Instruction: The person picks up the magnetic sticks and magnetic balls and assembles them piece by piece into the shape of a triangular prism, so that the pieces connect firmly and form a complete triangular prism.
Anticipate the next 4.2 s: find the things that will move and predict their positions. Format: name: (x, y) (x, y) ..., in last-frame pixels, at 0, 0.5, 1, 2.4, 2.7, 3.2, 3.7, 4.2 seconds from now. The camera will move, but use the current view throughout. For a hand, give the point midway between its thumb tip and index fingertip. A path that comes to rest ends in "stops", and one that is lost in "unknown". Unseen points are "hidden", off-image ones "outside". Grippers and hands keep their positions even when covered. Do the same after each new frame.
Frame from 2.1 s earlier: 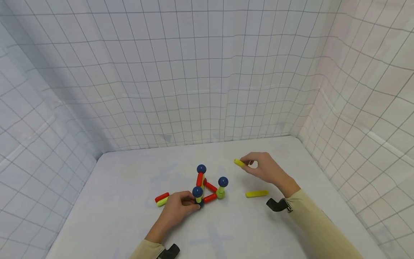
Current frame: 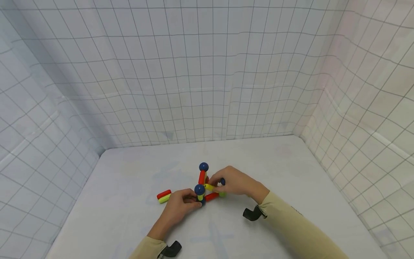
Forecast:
right hand: (204, 189) (205, 191) (205, 189) (215, 188) (214, 192) stops

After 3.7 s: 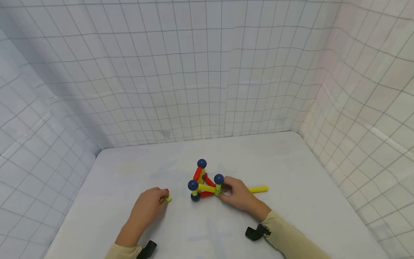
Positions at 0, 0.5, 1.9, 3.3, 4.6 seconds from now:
short lime green magnetic stick: (168, 199) (167, 202) (202, 175) (207, 182) (205, 182)
left hand: (161, 200) (162, 204) (198, 178) (203, 183) (190, 197)

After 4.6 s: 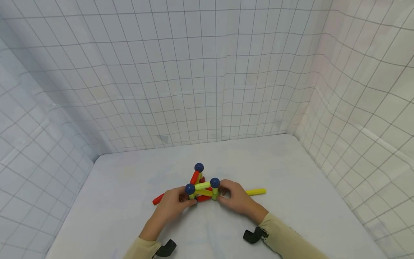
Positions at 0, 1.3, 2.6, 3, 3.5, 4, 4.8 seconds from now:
short lime green magnetic stick: (202, 186) (196, 181) stops
left hand: (188, 200) (188, 181) (186, 180) (182, 193) (187, 199) stops
right hand: (209, 194) (199, 204) (204, 207) (238, 183) (244, 193) stops

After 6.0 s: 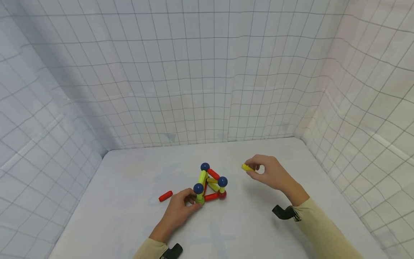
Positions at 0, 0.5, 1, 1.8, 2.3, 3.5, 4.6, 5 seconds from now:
long yellow magnetic stick: (248, 169) (226, 161) (210, 170) (211, 187) (210, 189) stops
left hand: (194, 201) (194, 201) (194, 200) (194, 200) (194, 200) (194, 198) (161, 193) (161, 195)
right hand: (239, 170) (218, 162) (202, 170) (200, 187) (200, 188) (217, 181) (215, 192) (214, 192)

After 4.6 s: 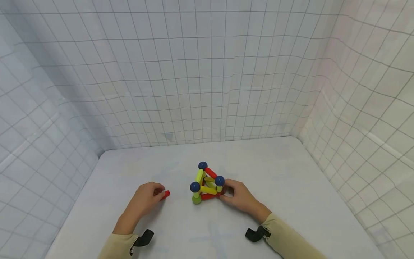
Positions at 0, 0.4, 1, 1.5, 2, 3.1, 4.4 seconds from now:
short red magnetic stick: (165, 194) (165, 195) (166, 196) (182, 178) (197, 176) (209, 183) (209, 183)
left hand: (159, 193) (159, 195) (161, 197) (177, 180) (192, 178) (203, 185) (204, 184)

